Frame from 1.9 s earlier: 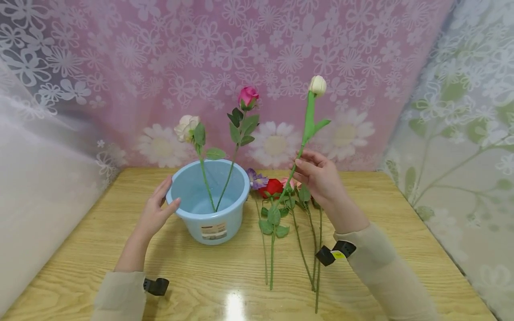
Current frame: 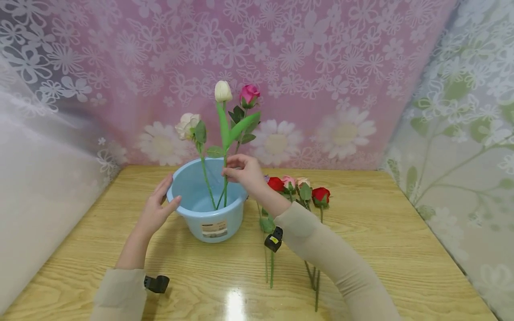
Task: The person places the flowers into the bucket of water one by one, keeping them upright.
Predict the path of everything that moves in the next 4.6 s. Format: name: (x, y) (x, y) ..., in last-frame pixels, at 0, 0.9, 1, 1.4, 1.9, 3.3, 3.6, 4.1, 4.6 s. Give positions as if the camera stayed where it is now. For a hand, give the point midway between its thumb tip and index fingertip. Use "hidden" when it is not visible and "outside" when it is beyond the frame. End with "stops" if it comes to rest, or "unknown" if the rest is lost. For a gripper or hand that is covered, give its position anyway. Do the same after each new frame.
white tulip: (226, 150) (219, 162) (219, 162) (219, 162) (217, 170) stops
right hand: (229, 167) (225, 179) (225, 179) (226, 178) (230, 177) (304, 194) (318, 202) (335, 212) (334, 222)

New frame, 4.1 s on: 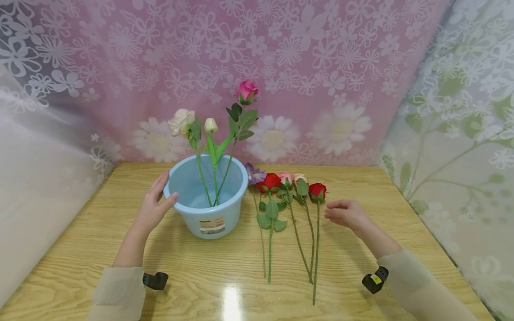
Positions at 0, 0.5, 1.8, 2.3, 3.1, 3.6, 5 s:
red rose with bare stem: (318, 239) (318, 239) (317, 239) (318, 236) (326, 220) (326, 205) (293, 164)
right hand: (331, 207) (330, 218) (322, 222) (324, 220) (331, 203) (332, 192) (301, 155)

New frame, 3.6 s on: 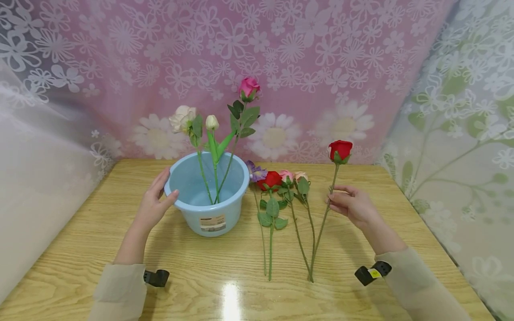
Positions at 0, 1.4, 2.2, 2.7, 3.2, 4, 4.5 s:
red rose with bare stem: (328, 204) (295, 163) (280, 133) (261, 136) (243, 150) (232, 161) (229, 162)
right hand: (334, 191) (304, 153) (288, 126) (267, 132) (248, 146) (236, 162) (234, 164)

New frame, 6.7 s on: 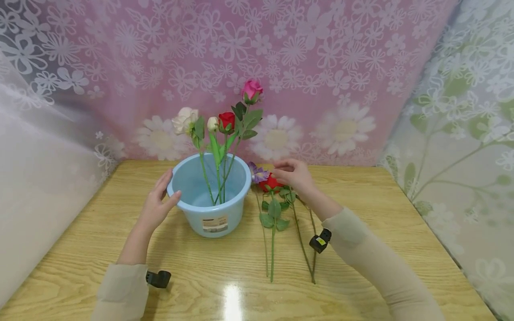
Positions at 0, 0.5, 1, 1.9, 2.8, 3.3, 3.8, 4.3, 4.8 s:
peach rose: (313, 222) (313, 222) (313, 222) (313, 222) (313, 222) (313, 222) (313, 220) (315, 220) (321, 214)
right hand: (278, 168) (296, 176) (310, 185) (319, 198) (318, 207) (316, 211) (314, 213) (318, 211) (324, 204)

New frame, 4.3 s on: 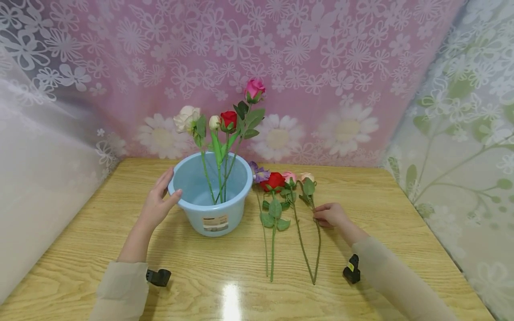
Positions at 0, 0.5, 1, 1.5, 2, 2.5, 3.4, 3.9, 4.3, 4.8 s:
peach rose: (316, 221) (322, 215) (329, 208) (333, 196) (323, 186) (310, 164) (294, 148) (274, 149) (255, 148) (233, 150)
right hand: (319, 211) (325, 204) (331, 198) (337, 188) (327, 178) (313, 162) (300, 143) (280, 144) (258, 148) (237, 153)

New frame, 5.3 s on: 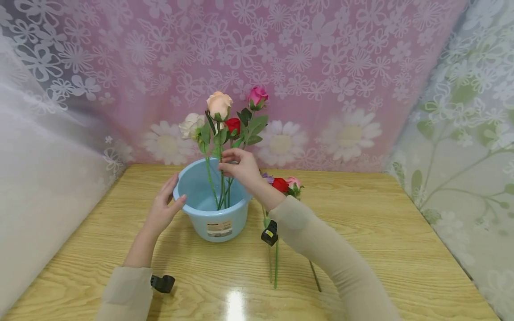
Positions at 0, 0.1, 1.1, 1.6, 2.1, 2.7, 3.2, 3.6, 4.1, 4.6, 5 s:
peach rose: (221, 157) (219, 158) (211, 168) (213, 167) (206, 166) stops
right hand: (225, 160) (223, 162) (217, 174) (220, 175) (223, 172) (236, 167) (257, 175) (276, 185) (297, 197) (309, 203) (310, 211)

